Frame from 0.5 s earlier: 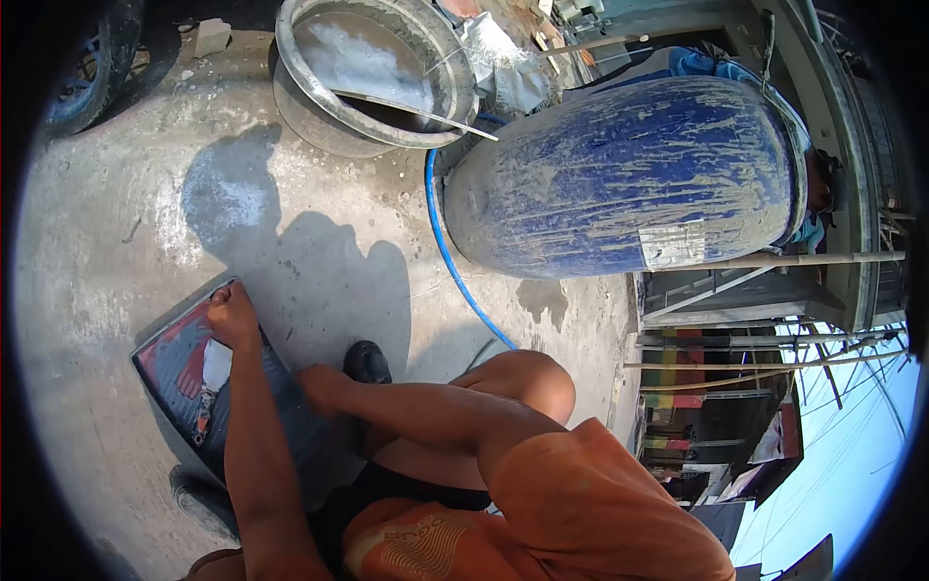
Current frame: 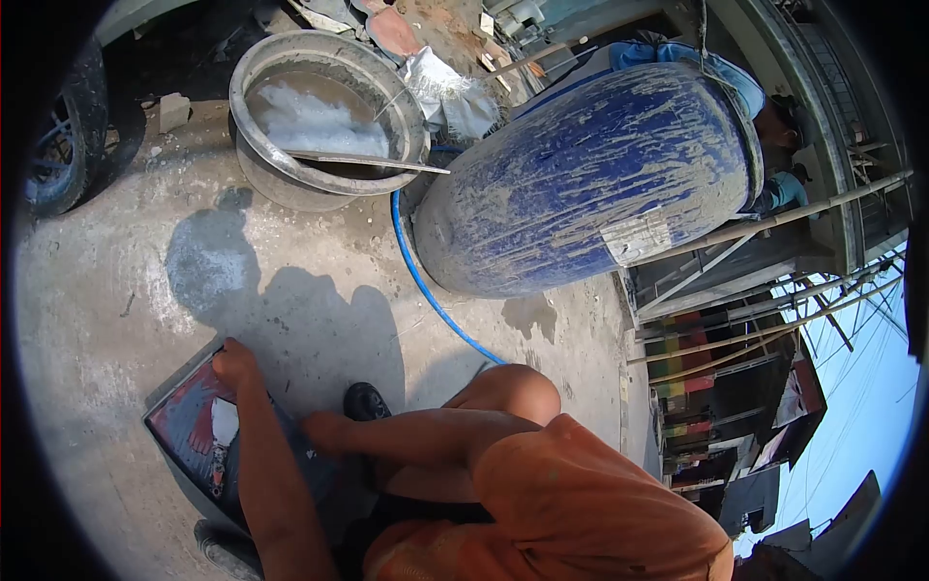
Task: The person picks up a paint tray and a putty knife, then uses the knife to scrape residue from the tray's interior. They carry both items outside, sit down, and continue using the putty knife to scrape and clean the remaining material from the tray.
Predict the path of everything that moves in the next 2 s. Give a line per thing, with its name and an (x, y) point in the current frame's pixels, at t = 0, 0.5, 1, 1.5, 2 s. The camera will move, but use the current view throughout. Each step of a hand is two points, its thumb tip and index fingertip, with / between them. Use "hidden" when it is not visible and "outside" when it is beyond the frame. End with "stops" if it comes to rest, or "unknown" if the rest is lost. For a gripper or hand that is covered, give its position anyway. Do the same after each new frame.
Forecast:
grey and red paint tray: (239, 443) (243, 460) (243, 461) (246, 453) (231, 426)
left hand: (226, 338)/(232, 350) (226, 354)/(224, 364) (220, 362)/(217, 365) (208, 362)/(218, 357) (212, 347)/(220, 349)

